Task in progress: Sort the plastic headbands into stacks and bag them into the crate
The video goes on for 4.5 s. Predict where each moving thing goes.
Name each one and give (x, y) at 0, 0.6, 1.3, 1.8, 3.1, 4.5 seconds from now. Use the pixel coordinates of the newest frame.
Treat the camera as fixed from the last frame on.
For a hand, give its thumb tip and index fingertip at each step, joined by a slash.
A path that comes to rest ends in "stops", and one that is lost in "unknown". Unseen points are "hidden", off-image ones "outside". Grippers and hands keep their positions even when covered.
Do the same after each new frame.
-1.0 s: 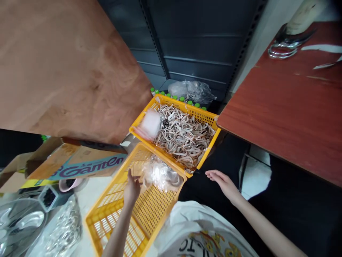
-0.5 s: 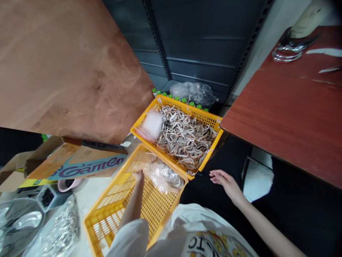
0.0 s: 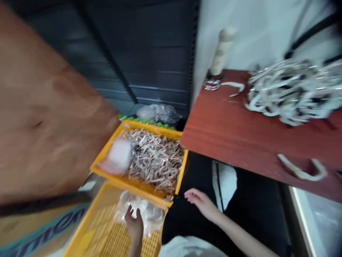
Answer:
stack of white headbands: hidden hidden (259, 106) (255, 148) (233, 152) (241, 152)
white headband: hidden hidden hidden hidden (300, 102) (249, 152)
left hand: (136, 204)/(132, 202) (220, 171)/(231, 163) (230, 170)/(238, 159) (234, 159)/(238, 143) (239, 159)/(251, 154) (239, 156)/(245, 153)
right hand: (188, 193)/(185, 198) (274, 113)/(271, 108) (259, 110)/(256, 112) (253, 139)/(251, 146) (311, 92)/(315, 97) (260, 109)/(255, 111)

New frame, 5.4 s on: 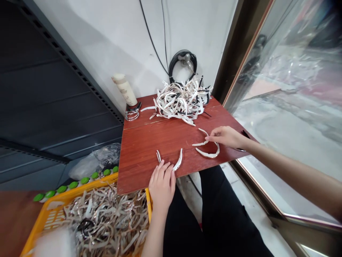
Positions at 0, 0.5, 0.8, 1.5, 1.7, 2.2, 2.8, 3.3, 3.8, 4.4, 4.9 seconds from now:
cream wavy headband: (205, 141) (207, 147) (208, 150) stops
white headband: hidden hidden hidden (182, 102) (184, 90) (160, 153) (166, 163) (171, 162) (170, 163) (170, 164) (171, 161)
cream wavy headband: hidden hidden hidden hidden hidden hidden hidden hidden (167, 108) (184, 131) (190, 136)
right hand: (206, 137)/(210, 141) (207, 144)/(207, 147) (208, 146)/(210, 149) (180, 101)/(184, 106) (187, 89)/(187, 93) (162, 154)/(165, 155) (169, 158)/(172, 160) (173, 120)/(172, 118) (167, 108)/(167, 110) (185, 124)/(189, 125) (193, 136)/(192, 138)

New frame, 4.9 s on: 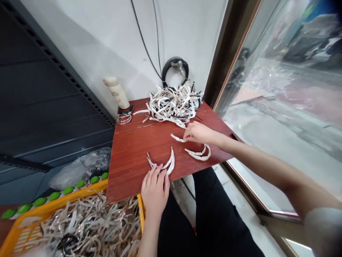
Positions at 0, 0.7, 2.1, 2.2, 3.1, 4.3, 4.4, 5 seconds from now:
cream wavy headband: (183, 140) (201, 153) stops
white headband: hidden hidden (171, 117) (169, 118) (158, 166) (165, 166) stops
black headband: hidden hidden (170, 132) (169, 133) (163, 140) (218, 129) (222, 139) (227, 146)
right hand: (186, 140)/(185, 142) (205, 156)/(203, 159) (172, 110)/(176, 115) (170, 112)/(174, 116) (166, 167)/(164, 169) (227, 129)/(224, 132) (231, 137)/(227, 141) (235, 149)/(235, 150)

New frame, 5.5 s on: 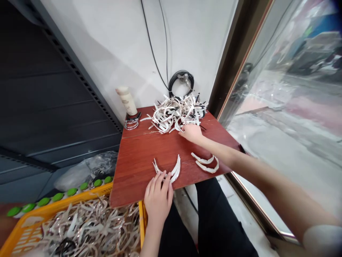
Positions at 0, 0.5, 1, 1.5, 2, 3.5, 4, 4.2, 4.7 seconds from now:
white headband: (178, 129) (165, 153) (165, 170) (166, 169) (167, 168) hidden hidden hidden hidden
white headband: hidden hidden (180, 132) (179, 130) (173, 133) (166, 168) hidden hidden hidden
white headband: hidden hidden hidden hidden hidden (177, 130) (178, 130) (176, 125) (165, 155)
right hand: (180, 132)/(183, 133) (174, 151)/(173, 152) (168, 171)/(169, 172) (185, 135)/(183, 133) (179, 134)/(173, 137) (180, 133)/(180, 134) (182, 129)/(182, 129) (176, 127)/(176, 125) (164, 158)/(160, 156)

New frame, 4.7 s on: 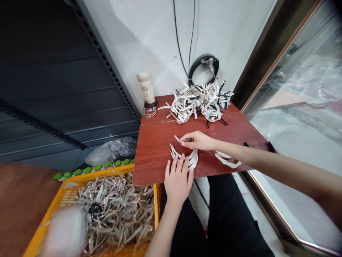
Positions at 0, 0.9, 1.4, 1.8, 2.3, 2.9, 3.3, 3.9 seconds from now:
white headband: (183, 143) (184, 153) (184, 151) (184, 154) hidden hidden hidden hidden
white headband: (166, 108) (166, 108) (166, 108) (166, 108) (163, 109) (183, 147) (183, 141) (181, 147)
right hand: (182, 146)/(178, 143) (183, 131)/(182, 131) (186, 149)/(185, 152) (185, 126)/(184, 125) (162, 115)/(162, 118) (187, 131)/(188, 131) (187, 138)/(188, 137) (185, 147)/(185, 148)

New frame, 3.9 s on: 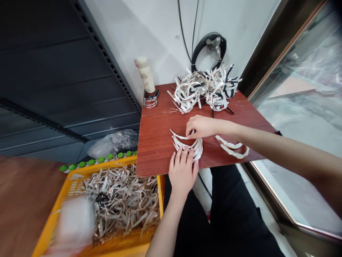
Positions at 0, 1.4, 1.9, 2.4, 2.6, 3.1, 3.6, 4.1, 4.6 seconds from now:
empty clear zip bag: hidden hidden hidden hidden (71, 233) (145, 204) (194, 189) (195, 186) (200, 196)
stack of white headbands: (189, 150) (195, 154) (199, 158) (200, 157) (199, 158) (193, 161) (192, 158) stops
left hand: (196, 161)/(193, 149) (194, 167)/(192, 152) (93, 218)/(83, 218) unknown
right hand: (189, 138)/(189, 139) (197, 166)/(188, 155) (195, 169)/(188, 155) (194, 168)/(192, 155) (193, 169)/(191, 155) (192, 175)/(188, 162) (207, 204)/(202, 197) (202, 199)/(199, 190) (202, 206)/(196, 189)

